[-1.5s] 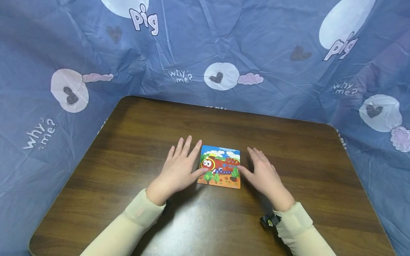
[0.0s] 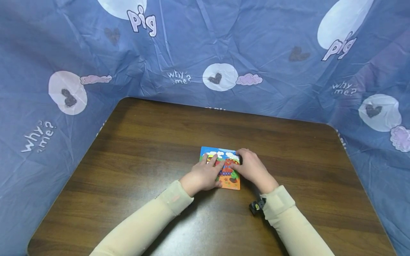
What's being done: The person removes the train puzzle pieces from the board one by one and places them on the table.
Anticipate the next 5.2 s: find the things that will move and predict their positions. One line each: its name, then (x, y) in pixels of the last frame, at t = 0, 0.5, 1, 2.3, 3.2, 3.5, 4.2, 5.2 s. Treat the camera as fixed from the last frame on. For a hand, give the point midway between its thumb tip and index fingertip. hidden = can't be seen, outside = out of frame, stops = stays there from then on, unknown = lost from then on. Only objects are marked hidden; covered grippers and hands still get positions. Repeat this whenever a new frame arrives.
jigsaw piece with white cloud and red train roof: (232, 159) (232, 159) (233, 157) (232, 157) (256, 157) (265, 159) (283, 163) (282, 165)
right hand: (230, 157) (230, 157) (229, 157) (232, 153) (255, 153) (265, 154) (281, 159) (278, 162)

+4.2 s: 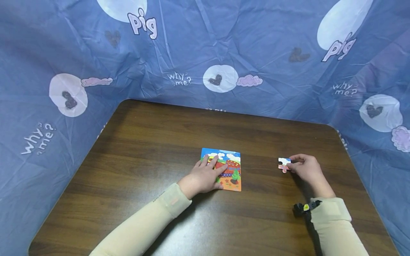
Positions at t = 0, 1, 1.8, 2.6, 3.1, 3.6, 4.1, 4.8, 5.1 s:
jigsaw piece with sky, cloud and yellow tab: (222, 157) (222, 157) (222, 157) (222, 157) (222, 157) (221, 157) (221, 157) (224, 156) (236, 155)
right hand: (282, 160) (280, 163) (274, 156) (230, 158) (224, 159) (224, 158) (224, 157) (228, 154) (238, 154)

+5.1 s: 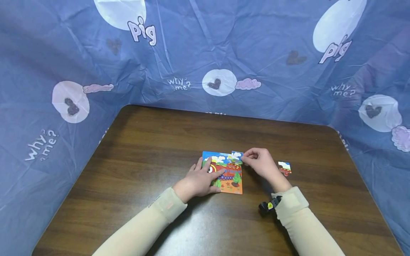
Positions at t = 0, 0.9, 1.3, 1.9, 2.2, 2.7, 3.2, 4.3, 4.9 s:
jigsaw piece with sky, cloud and yellow tab: (236, 157) (266, 159) (270, 164) (267, 164) (267, 164) (268, 165) (267, 165) hidden (269, 166)
right hand: (238, 156) (266, 155) (269, 160) (265, 161) (264, 162) (265, 162) (265, 161) (243, 159) (226, 161)

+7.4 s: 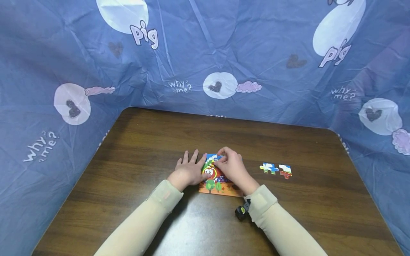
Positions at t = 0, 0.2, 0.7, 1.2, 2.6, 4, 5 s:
corner jigsaw piece with sky and green hill: (214, 161) (219, 161) (235, 160) (250, 164) stops
left hand: (206, 161) (207, 161) (207, 162) (207, 162) (207, 161) (215, 167) (222, 173)
right hand: (213, 158) (216, 156) (235, 156) (249, 159) (248, 162) (230, 175) (230, 175)

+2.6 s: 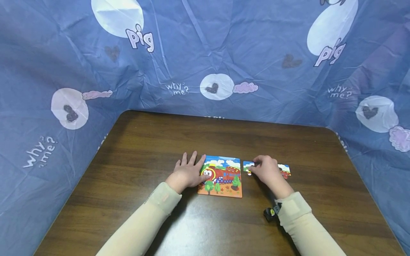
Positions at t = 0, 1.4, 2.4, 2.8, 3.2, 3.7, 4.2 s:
jigsaw piece with red carriage and green treetop: (233, 177) (233, 177) (233, 177) (232, 176) (232, 174) (232, 175) (249, 174)
left hand: (205, 163) (213, 168) (221, 174) unknown
right hand: (247, 163) (228, 176) (229, 176) (229, 175) (231, 172) (234, 169) (247, 170)

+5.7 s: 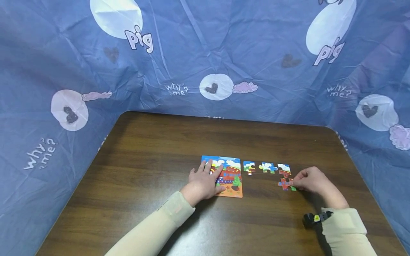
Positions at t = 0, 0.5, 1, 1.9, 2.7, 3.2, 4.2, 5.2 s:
right hand: (287, 182) (287, 183) (286, 178) (249, 170) (222, 175) (221, 179) (220, 174) (220, 169)

